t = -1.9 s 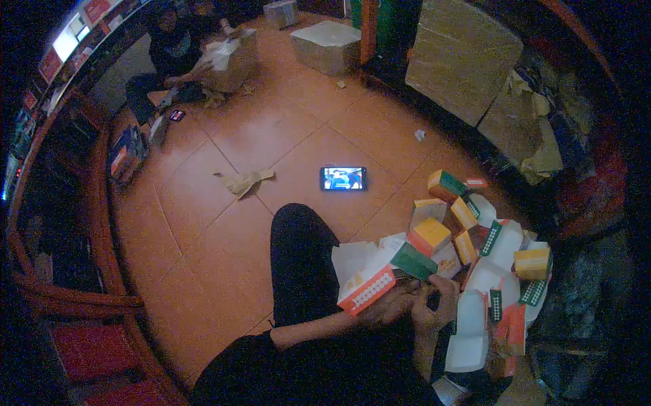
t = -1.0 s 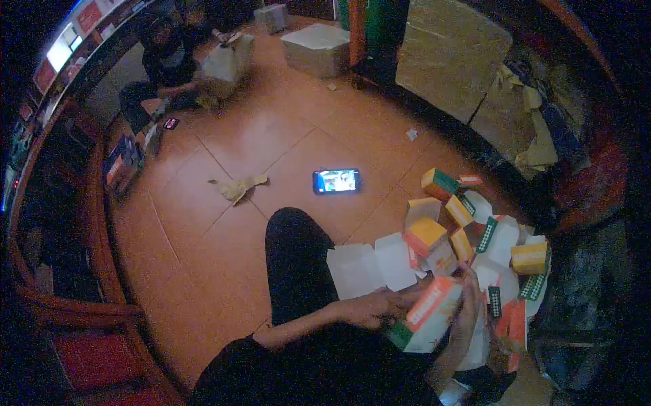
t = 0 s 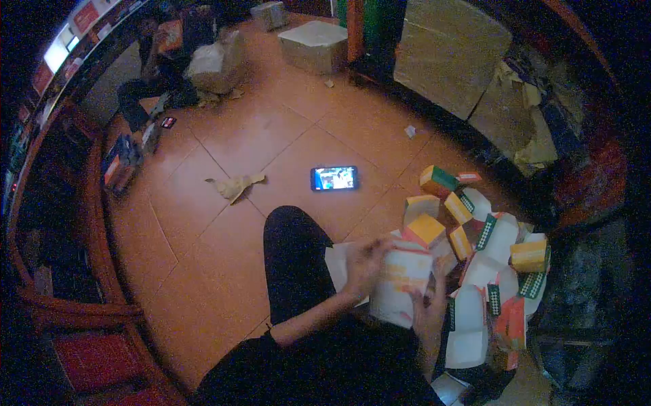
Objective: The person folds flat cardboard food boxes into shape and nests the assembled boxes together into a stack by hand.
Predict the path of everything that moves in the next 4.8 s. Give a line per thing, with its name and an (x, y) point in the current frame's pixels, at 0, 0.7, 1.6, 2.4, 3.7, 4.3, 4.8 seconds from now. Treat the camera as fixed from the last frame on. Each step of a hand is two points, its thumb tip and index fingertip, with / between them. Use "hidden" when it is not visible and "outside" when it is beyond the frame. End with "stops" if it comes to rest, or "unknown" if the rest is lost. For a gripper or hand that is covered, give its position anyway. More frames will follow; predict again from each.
white printed cardboard food box: (402, 285) (420, 309) (518, 284) stops
white printed cardboard food box: (339, 264) (339, 264) (372, 268) (373, 309) (399, 254) (398, 252) (396, 247)
left hand: (394, 249)/(397, 247) (409, 287)/(418, 282) (321, 266)/(326, 262) (342, 278)/(342, 278) (385, 268)/(384, 260) (397, 269)/(395, 267) (402, 267)/(399, 255)
right hand: (422, 283)/(431, 267) (451, 296)/(452, 289) (337, 283)/(347, 271) (370, 272)/(378, 257) (404, 275)/(410, 270) (410, 274)/(415, 273) (401, 269)/(408, 256)

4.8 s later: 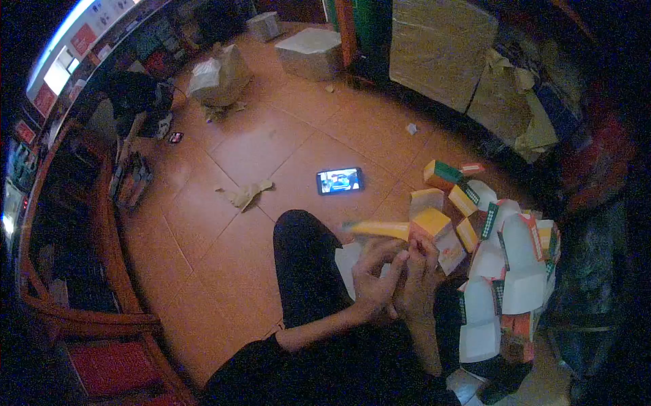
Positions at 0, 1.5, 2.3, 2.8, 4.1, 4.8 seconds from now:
white printed cardboard food box: (392, 235) (409, 248) (407, 247) (395, 234) (383, 246) (383, 239)
left hand: (404, 257)/(401, 246) (422, 270)/(423, 263) (425, 262)/(422, 252) (412, 254)/(407, 238) (418, 268)/(422, 274) (415, 270)/(415, 262)
right hand: (404, 259)/(409, 246) (440, 272)/(444, 258) (419, 283)/(430, 268) (418, 275)/(430, 262) (428, 272)/(431, 266) (416, 277)/(423, 279)

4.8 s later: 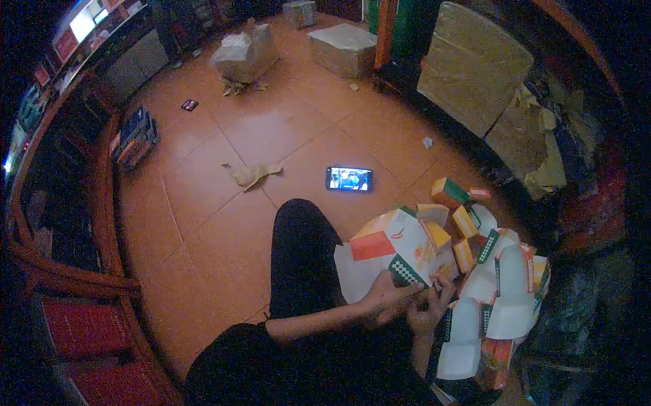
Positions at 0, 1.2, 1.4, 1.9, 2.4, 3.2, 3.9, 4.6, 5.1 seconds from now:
white printed cardboard food box: (393, 250) (379, 261) (402, 269) (407, 272) (401, 269) (399, 252) (366, 254) (362, 263) (371, 261)
left hand: (418, 285)/(418, 277) (415, 278)/(417, 276) (406, 268)/(409, 266) (410, 268)/(410, 261) (408, 272)/(406, 267) (386, 240)/(387, 237) (403, 303)/(408, 287) (403, 301)/(407, 287) (396, 292)/(397, 275)
right hand: (419, 291)/(425, 294) (405, 285)/(412, 280) (436, 290)/(440, 288) (426, 283)/(427, 280) (418, 276)/(422, 271) (412, 277)/(426, 265) (409, 285)/(417, 283) (404, 284)/(411, 281) (401, 281)/(416, 265)

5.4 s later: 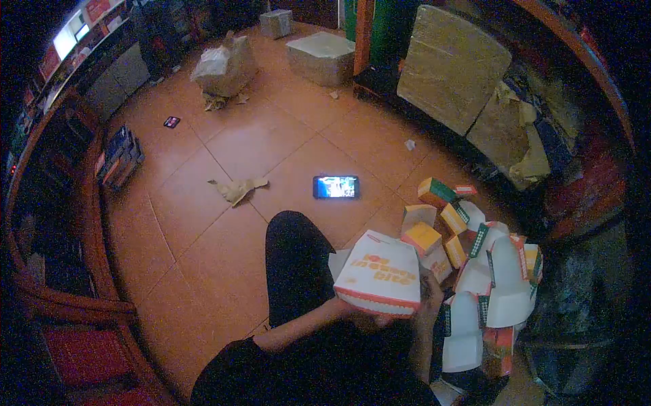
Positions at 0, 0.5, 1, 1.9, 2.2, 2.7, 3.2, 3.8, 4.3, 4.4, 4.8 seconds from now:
white printed cardboard food box: (378, 274) (359, 280) (365, 275) (381, 257) (426, 260) (410, 289) (400, 282) (433, 277) (451, 279) (537, 287) (542, 287)
left hand: (395, 313)/(404, 298) (388, 310)/(394, 296) (389, 300)/(393, 286) (399, 270)/(403, 273) (403, 287)/(401, 290) (404, 281)/(407, 260) (392, 252)/(396, 249) (410, 288)/(414, 282) (403, 286)/(409, 249) (391, 273)/(396, 250) (328, 242)/(333, 238)
right hand: (416, 282)/(419, 265) (412, 282)/(418, 267) (410, 281)/(413, 277) (407, 281)/(410, 276) (459, 273)/(456, 258) (419, 277)/(426, 268) (416, 282)/(421, 273) (445, 283)/(445, 275) (470, 294)/(477, 284) (517, 304)/(530, 302) (445, 288)/(463, 281)

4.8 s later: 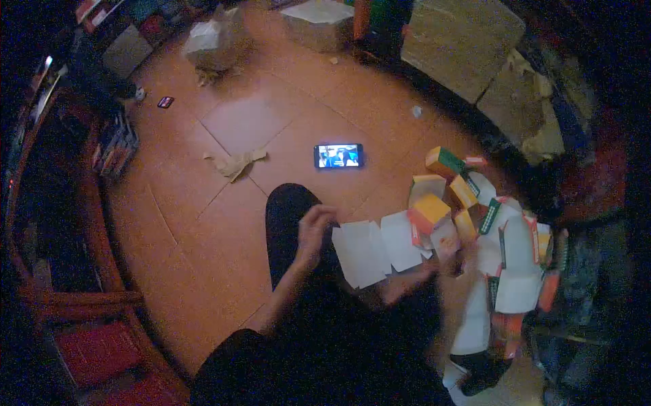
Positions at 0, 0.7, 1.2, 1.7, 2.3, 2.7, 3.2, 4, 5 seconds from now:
white printed cardboard food box: (379, 250) (391, 239) (404, 281) (467, 308) (461, 236) (463, 226) (467, 241) (434, 246) (403, 247)
left hand: (330, 217)/(335, 212) (354, 240)/(348, 235) (342, 247)/(344, 241) (376, 256)/(371, 246) (429, 249)/(424, 242) (430, 255)/(430, 250) (429, 258)/(425, 258) (448, 297)/(455, 236) (412, 249)/(408, 234)
right hand: (454, 266)/(473, 259) (364, 254)/(366, 248) (374, 245)/(380, 228) (400, 254)/(405, 241) (433, 255)/(443, 247) (447, 258)/(451, 253) (441, 262)/(446, 261) (447, 260)/(444, 232) (431, 261)/(439, 246)

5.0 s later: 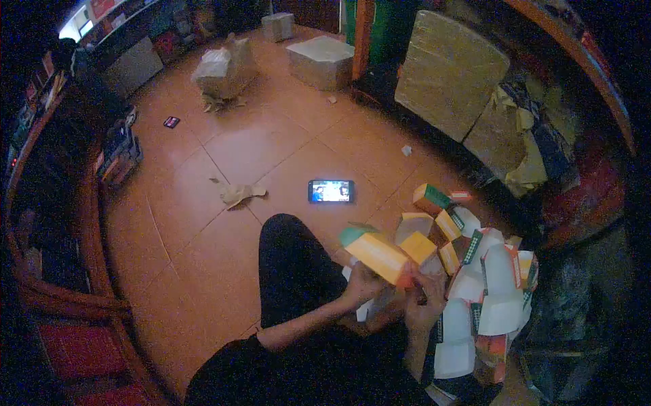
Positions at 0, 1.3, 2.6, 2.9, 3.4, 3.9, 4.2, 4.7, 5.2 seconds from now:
white printed cardboard food box: (378, 264) (376, 254) (367, 260) (360, 262) (369, 251) (362, 264) (370, 269) (391, 264) (388, 279)
left hand: (393, 276)/(390, 262) (391, 266)/(384, 248) (392, 285)/(394, 288) (394, 276)/(392, 272) (397, 281)/(385, 259) (397, 286)/(394, 281) (391, 274)/(396, 277) (401, 273)/(401, 268) (402, 278)/(401, 272)
right hand: (411, 286)/(418, 272) (401, 290)/(413, 274) (401, 290)/(403, 283) (396, 294)/(398, 285) (391, 288)/(397, 287) (387, 291)/(394, 287) (406, 291)/(411, 289) (410, 287)/(413, 287) (414, 283)/(417, 280)

